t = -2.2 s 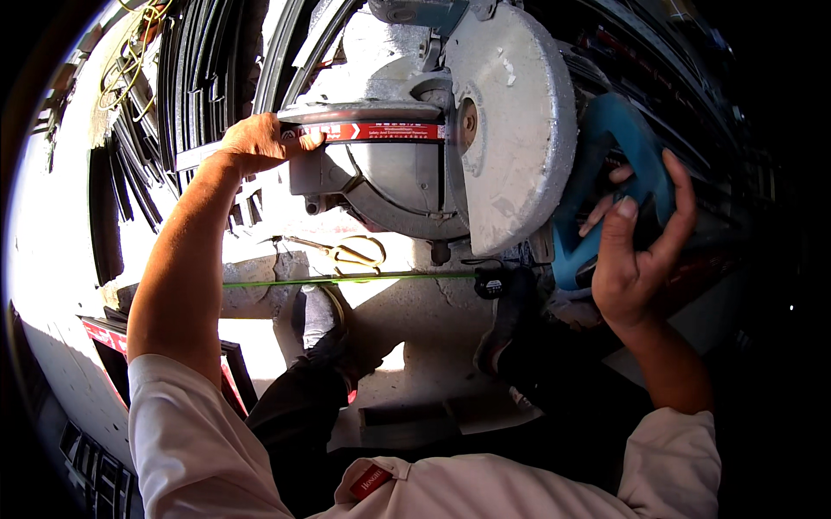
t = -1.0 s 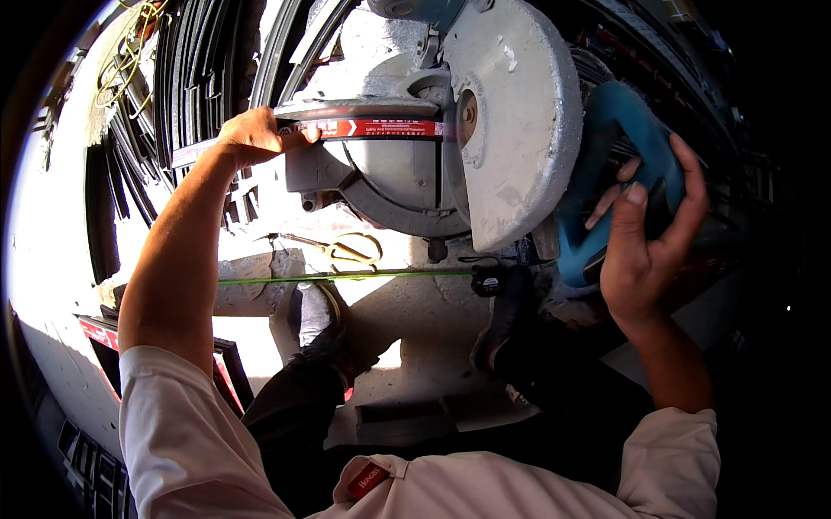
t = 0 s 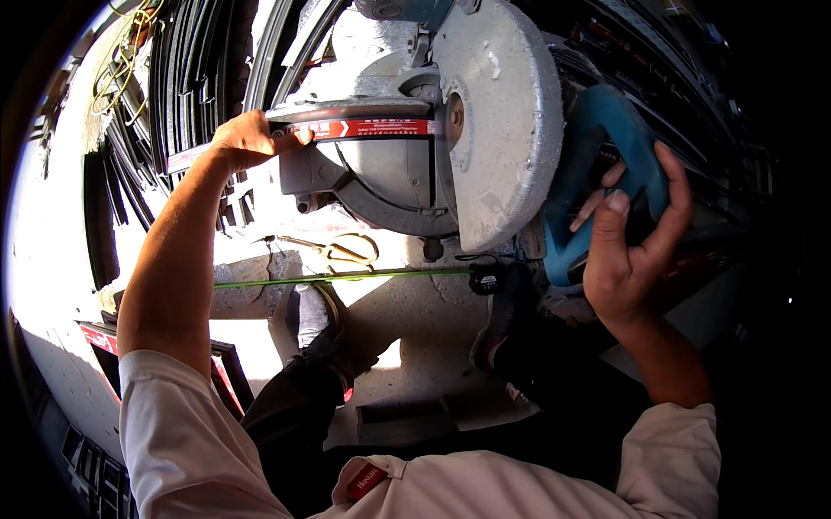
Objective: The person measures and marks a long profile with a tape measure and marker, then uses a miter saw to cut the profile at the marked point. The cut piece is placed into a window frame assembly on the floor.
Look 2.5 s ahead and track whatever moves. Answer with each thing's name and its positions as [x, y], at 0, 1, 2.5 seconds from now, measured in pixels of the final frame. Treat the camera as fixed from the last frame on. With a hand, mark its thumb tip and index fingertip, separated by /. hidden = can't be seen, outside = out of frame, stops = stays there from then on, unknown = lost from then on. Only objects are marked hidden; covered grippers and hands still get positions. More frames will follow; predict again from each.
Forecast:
miter saw head with grey guard and blue handle: [512, 132] [510, 134] [497, 153]
right hand: [611, 196]/[654, 145] [599, 204]/[641, 152] [562, 238]/[613, 197]

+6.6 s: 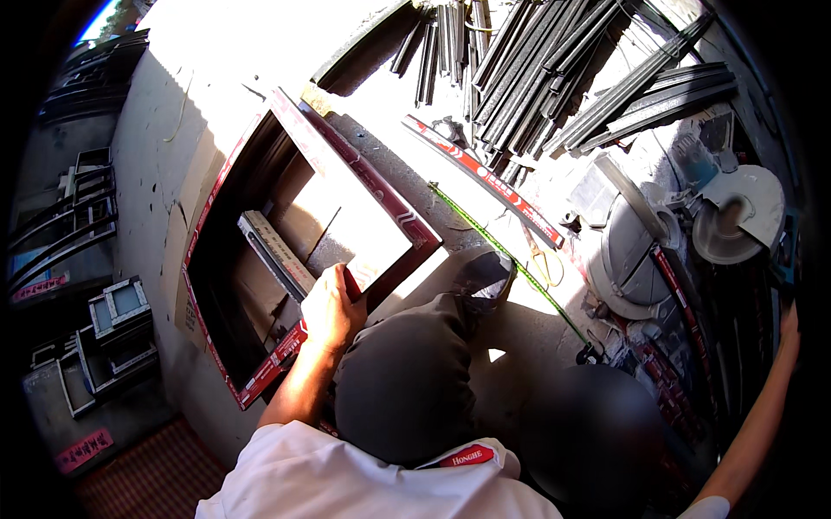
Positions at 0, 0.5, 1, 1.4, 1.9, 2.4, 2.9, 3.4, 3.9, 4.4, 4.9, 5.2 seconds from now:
miter saw head with grey guard and blue handle: hidden hidden [746, 209] [744, 207] [745, 207] [751, 216] [719, 241] stops
long black profile with red film: [695, 331] [695, 331] [695, 331] [695, 331] [695, 331] [695, 331] [695, 331] [690, 331] [683, 325] [681, 344] [689, 353] [689, 353]
rectangular window frame with red film: [286, 247] [279, 245] [280, 248] [277, 249] [280, 250] [300, 224] [333, 190] stops
left hand: [363, 290]/[343, 265] [338, 325]/[330, 299] [340, 331]/[332, 307] [344, 335]/[334, 308] [343, 319]/[335, 295] [360, 258]/[341, 245] [401, 213]/[388, 195] [543, 237]/[538, 230] [567, 254]/[560, 250] [624, 272]/[605, 278] [639, 271]/[636, 289] [641, 270]/[637, 286]

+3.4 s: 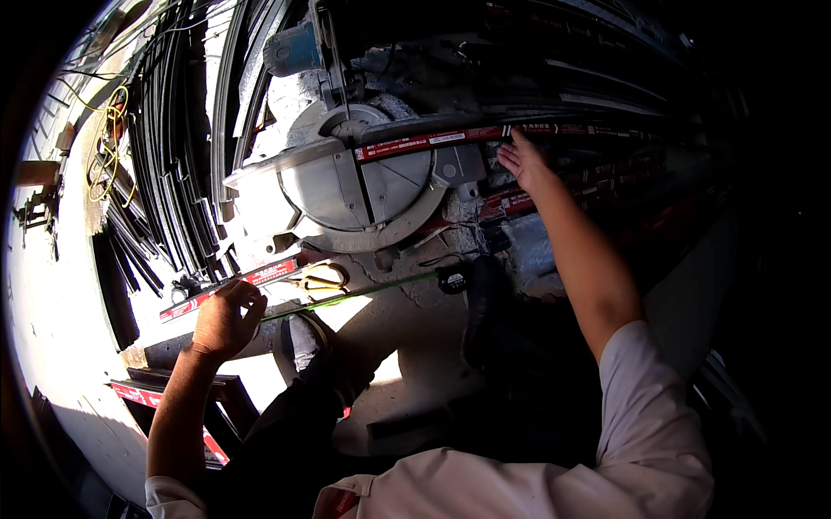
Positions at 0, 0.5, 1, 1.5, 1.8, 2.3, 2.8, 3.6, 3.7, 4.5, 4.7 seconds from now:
long black profile with red film: [519, 130] [512, 133] [526, 151] [525, 160] [524, 160] [516, 164] [488, 154] [449, 164] [445, 162] [411, 170] [388, 172]
black tape measure with green blade: [364, 292] [364, 292] [364, 292] [364, 292] [364, 292] [364, 292] [364, 292] [354, 297] [353, 296] [345, 295] [336, 325]
left hand: [261, 301]/[256, 299] [298, 275]/[295, 277] [353, 216]/[359, 233] [364, 194]/[389, 204] [364, 193]/[386, 200] [377, 191]/[386, 202] [268, 212]/[279, 216] [184, 253]/[187, 251] [180, 255]/[183, 254] [176, 255]/[182, 259] [176, 255]/[183, 266]
right hand: [510, 128]/[510, 137] [509, 122]/[508, 126] [530, 138]/[528, 138] [544, 148]/[541, 146] [542, 149]/[540, 147] [532, 152]/[529, 152] [510, 150]/[503, 154] [443, 295]/[440, 265] [446, 298]/[440, 266] [456, 292]/[440, 268] [458, 287]/[447, 274]

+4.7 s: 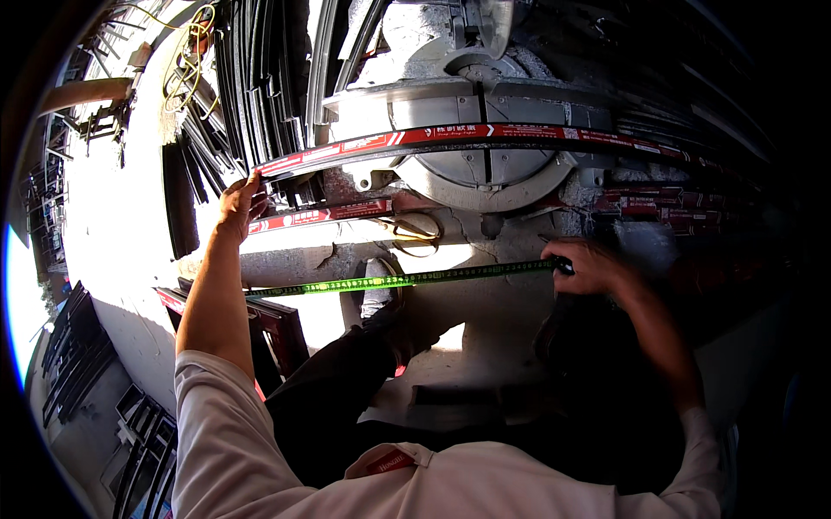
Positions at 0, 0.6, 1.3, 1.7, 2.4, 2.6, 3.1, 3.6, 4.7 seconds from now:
long black profile with red film: [506, 131] [508, 134] [511, 134] [507, 133] [505, 140] [508, 139] [506, 138] [481, 137] [505, 138]
black tape measure with green blade: [415, 278] [420, 233] [433, 186] [427, 178] [426, 172] [428, 171] [430, 152] [411, 153] [426, 146]
left hand: [255, 172]/[261, 184] [261, 174]/[263, 180] [263, 170]/[274, 156] [309, 160]/[312, 149] [318, 164]/[313, 158] [317, 154]/[315, 160] [317, 149]/[313, 164] [332, 153]/[325, 148] [318, 165]/[317, 152]
right hand: [557, 277]/[549, 259] [574, 234]/[566, 214] [587, 183]/[577, 164] [588, 176]/[578, 158] [588, 171]/[580, 155] [589, 170]/[580, 153] [586, 159]/[578, 140] [586, 158]/[579, 142] [590, 151]/[587, 139]

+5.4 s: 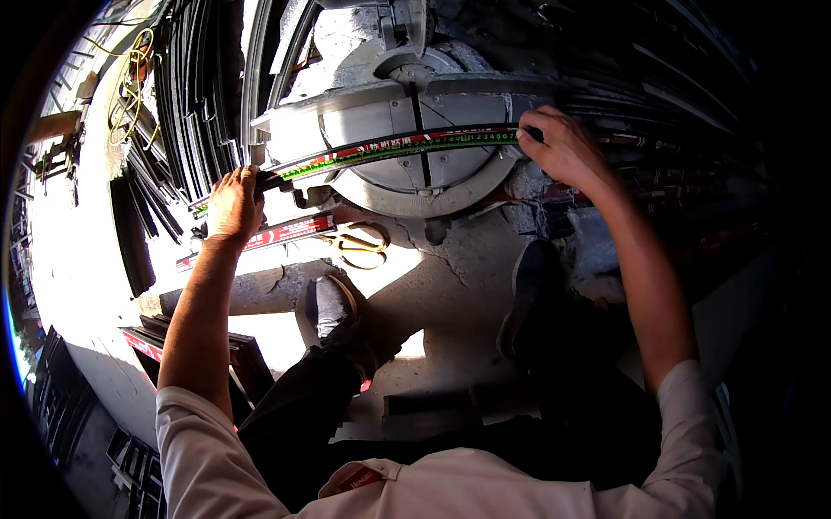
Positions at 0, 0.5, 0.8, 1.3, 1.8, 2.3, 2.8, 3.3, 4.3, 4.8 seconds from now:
black tape measure with green blade: [377, 154] [377, 150] [378, 153] [378, 152] [376, 153] [376, 154] [365, 157] [356, 160] stops
right hand: [523, 133]/[527, 129] [521, 132]/[522, 112] [520, 136]/[521, 116] [519, 136]/[519, 120] [520, 136]/[521, 121] stops

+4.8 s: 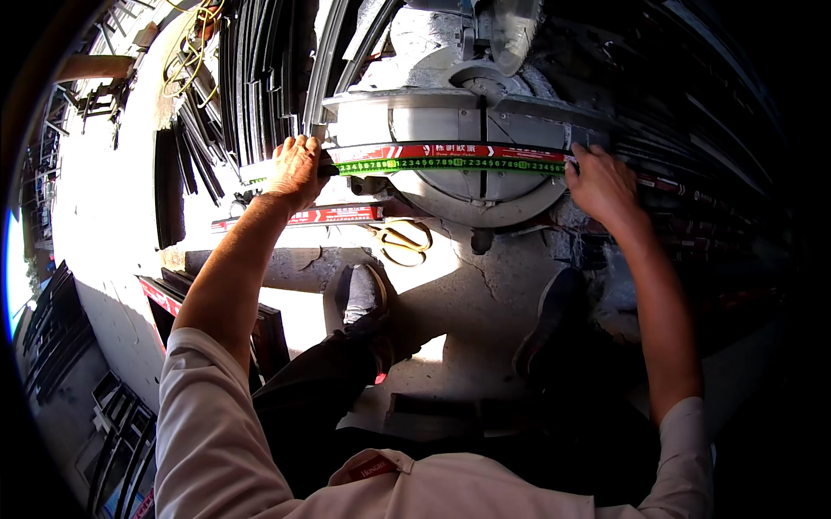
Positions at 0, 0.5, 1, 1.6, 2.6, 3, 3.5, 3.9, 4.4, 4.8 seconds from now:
left hand: [321, 175]/[317, 147] [323, 175]/[317, 152] [327, 175]/[321, 150] [330, 176]/[324, 145] [326, 169]/[315, 158] [320, 171]/[316, 156] [317, 170]/[314, 155] [314, 173]/[313, 148] [413, 174]/[420, 132] [502, 207]/[500, 149]

